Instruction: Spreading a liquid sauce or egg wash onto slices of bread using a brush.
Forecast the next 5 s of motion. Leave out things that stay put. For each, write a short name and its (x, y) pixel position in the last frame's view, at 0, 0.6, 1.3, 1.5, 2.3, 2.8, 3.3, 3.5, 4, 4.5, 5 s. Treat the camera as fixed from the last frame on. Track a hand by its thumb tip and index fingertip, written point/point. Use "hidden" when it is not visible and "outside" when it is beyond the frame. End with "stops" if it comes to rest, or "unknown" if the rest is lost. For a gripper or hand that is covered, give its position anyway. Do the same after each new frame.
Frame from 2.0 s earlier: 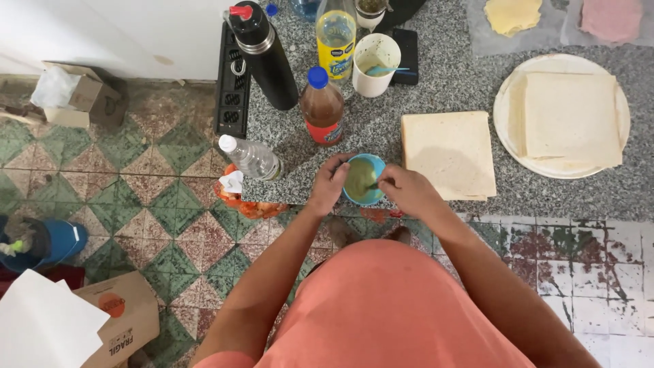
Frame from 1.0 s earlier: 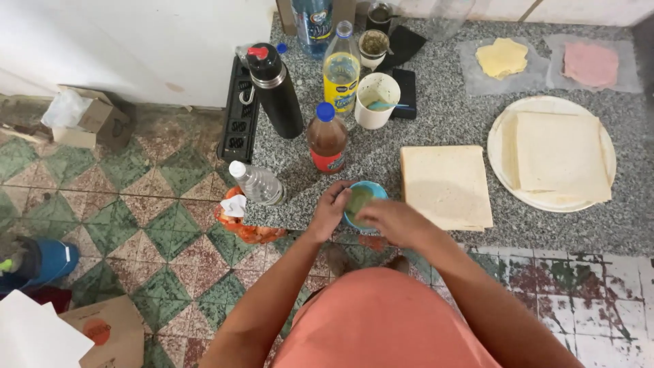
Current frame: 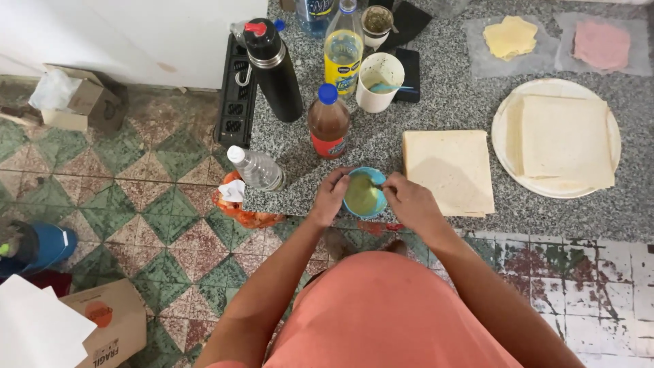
fork with wooden handle: (378, 186) (374, 186) (374, 186) (371, 191) (377, 197) (368, 199) (370, 192) (371, 186) (372, 198) (382, 200) (389, 208)
right hand: (384, 191)/(384, 189) (379, 192)/(378, 189) (384, 189)/(380, 185) (380, 191)/(378, 191) (380, 197)/(382, 192) (371, 200)/(371, 197) (370, 192)/(374, 191) (372, 191)/(374, 190) (373, 201)/(376, 200) (392, 211)/(388, 196) (409, 228)/(398, 214)

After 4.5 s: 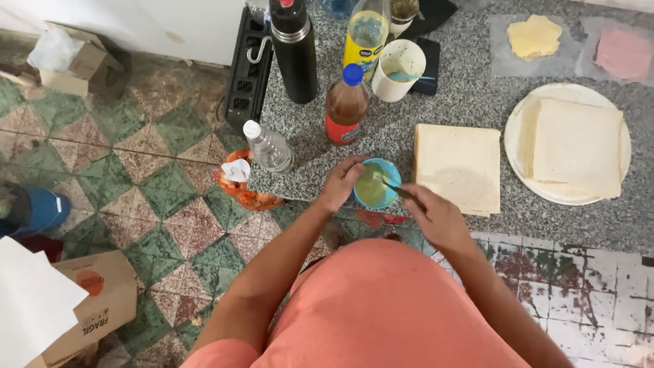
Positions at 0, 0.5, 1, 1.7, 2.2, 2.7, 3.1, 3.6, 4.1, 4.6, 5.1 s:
blue plastic cup: (376, 183) (376, 183) (377, 183) (376, 183) (378, 177) (382, 170) stops
fork with wooden handle: (398, 190) (401, 199) (428, 215) (425, 208) (415, 206) (478, 203) (645, 184) (640, 146) (645, 140) outside outside
left hand: (360, 163)/(368, 157) (359, 162)/(369, 158) (362, 162)/(370, 158) (362, 164)/(370, 158) (362, 163)/(367, 156) (364, 157)/(365, 151) (320, 189)/(317, 183) (378, 244)/(376, 240) (401, 231)/(400, 226) (416, 211)/(407, 205) (370, 196)/(360, 186)
right hand: (407, 202)/(403, 187) (420, 221)/(411, 206) (450, 243)/(441, 227) (455, 222)/(442, 213) (439, 217)/(428, 211) (496, 221)/(493, 212) (626, 212)/(638, 201) (634, 169)/(632, 161) (635, 157)/(642, 149) (643, 171)/(651, 159) (485, 133)/(485, 115)

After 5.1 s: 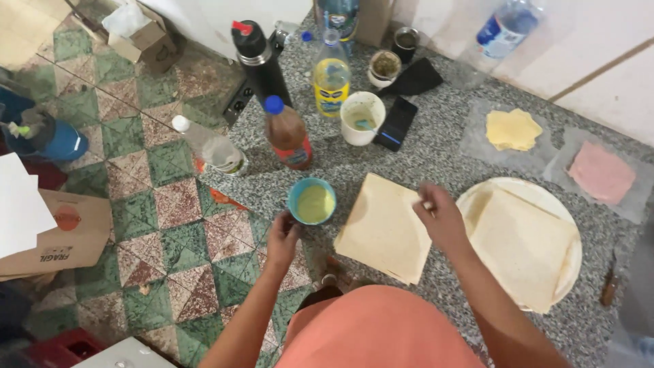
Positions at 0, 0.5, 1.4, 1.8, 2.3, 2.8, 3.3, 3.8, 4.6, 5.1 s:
blue plastic cup: (312, 201) (312, 201) (311, 188) (379, 170) (439, 163) (445, 165) stops
blue pastry brush: (376, 131) (372, 122) (520, 237) (583, 340) outside outside outside outside (447, 161) (465, 172)
left hand: (298, 225)/(294, 212) (301, 232)/(283, 201) (317, 211)/(298, 178) (378, 199)/(365, 155) (432, 189)/(430, 148) (485, 268)/(470, 274) (514, 276)/(506, 282) (491, 280)/(507, 285) (422, 200)/(421, 171) (416, 205)/(419, 174)
right hand: (414, 202)/(421, 185) (373, 120)/(370, 117) (553, 265)/(549, 267) outside outside outside outside outside (460, 156)/(460, 155) (505, 175)/(497, 173)

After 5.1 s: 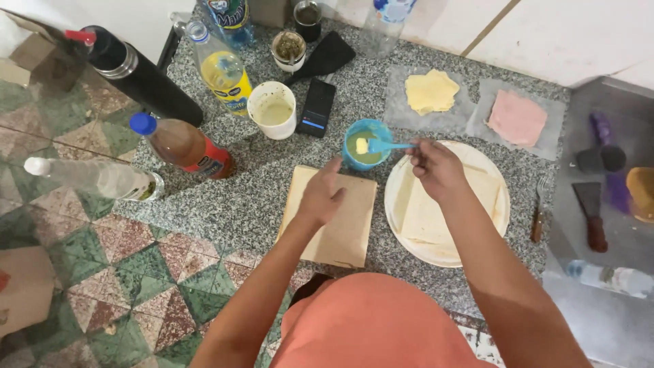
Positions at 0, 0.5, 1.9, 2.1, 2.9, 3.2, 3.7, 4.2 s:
blue pastry brush: (388, 146) (459, 173) (476, 178) (458, 169) (426, 201) (451, 161) (489, 181) (472, 167)
left hand: (344, 191)/(341, 158) (370, 244)/(378, 230) (398, 251)/(410, 229) (398, 252)/(409, 228) (397, 251)/(409, 229) (397, 253)/(410, 230) stops
right hand: (422, 143)/(415, 143) (490, 184)/(483, 176) (502, 188)/(498, 184) (482, 177)/(479, 173) (440, 230)/(431, 219) (479, 156)/(472, 155) (522, 190)/(517, 187) (503, 172)/(502, 170)

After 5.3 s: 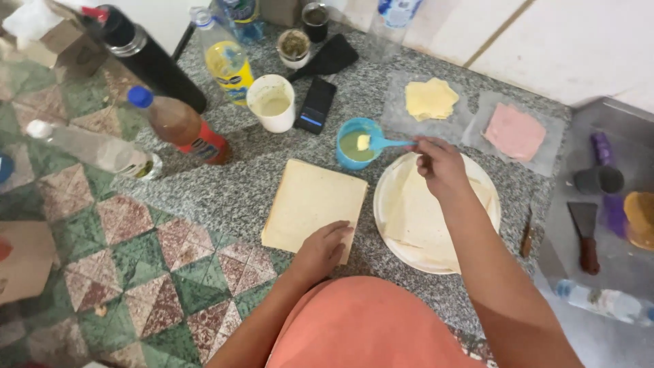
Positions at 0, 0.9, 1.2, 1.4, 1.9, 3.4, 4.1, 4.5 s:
blue pastry brush: (388, 143) (465, 193) (494, 198) (481, 187) (493, 193) (521, 205) (507, 199) (517, 209)
left hand: (343, 246)/(352, 231) (376, 247)/(390, 226) stops
right hand: (419, 141)/(416, 138) (483, 205)/(477, 200) (517, 205)/(517, 200) (501, 190)/(503, 190) (511, 199)/(510, 191) (541, 219)/(537, 214) (528, 212)/(526, 208) (537, 225)/(534, 219)

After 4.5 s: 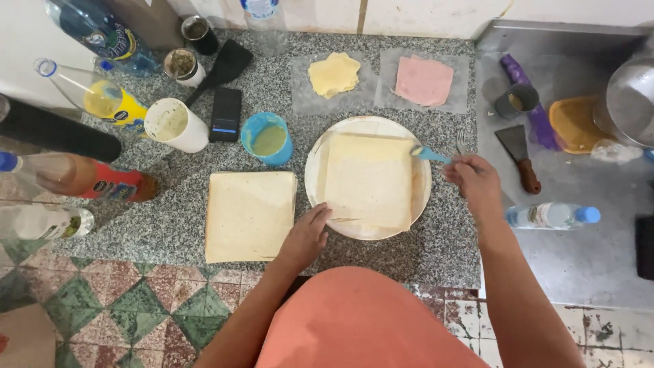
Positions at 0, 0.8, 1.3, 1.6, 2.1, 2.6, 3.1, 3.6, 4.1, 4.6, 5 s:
blue pastry brush: (437, 156) (406, 152) (256, 135) (276, 131) (346, 162) (338, 162) (342, 201) (350, 151) (337, 202) (335, 201) (334, 215)
left hand: (324, 235)/(330, 211) (318, 237)/(324, 213) (268, 187)/(260, 161) (263, 189)/(260, 165) (301, 226)/(308, 208) (317, 236)/(324, 213) (320, 237)/(323, 216) (320, 238)/(323, 216) (320, 237)/(324, 216) (321, 239)/(325, 219) (315, 236)/(322, 219)
right hand: (459, 166)/(455, 161) (430, 160)/(427, 155) (257, 131)/(262, 129) (292, 113)/(296, 115) (366, 170)/(364, 169) (350, 188)/(348, 173) (359, 213)/(356, 210) (362, 145)/(362, 151) (345, 220)/(340, 213) (346, 219)/(338, 211) (348, 228)/(340, 225)

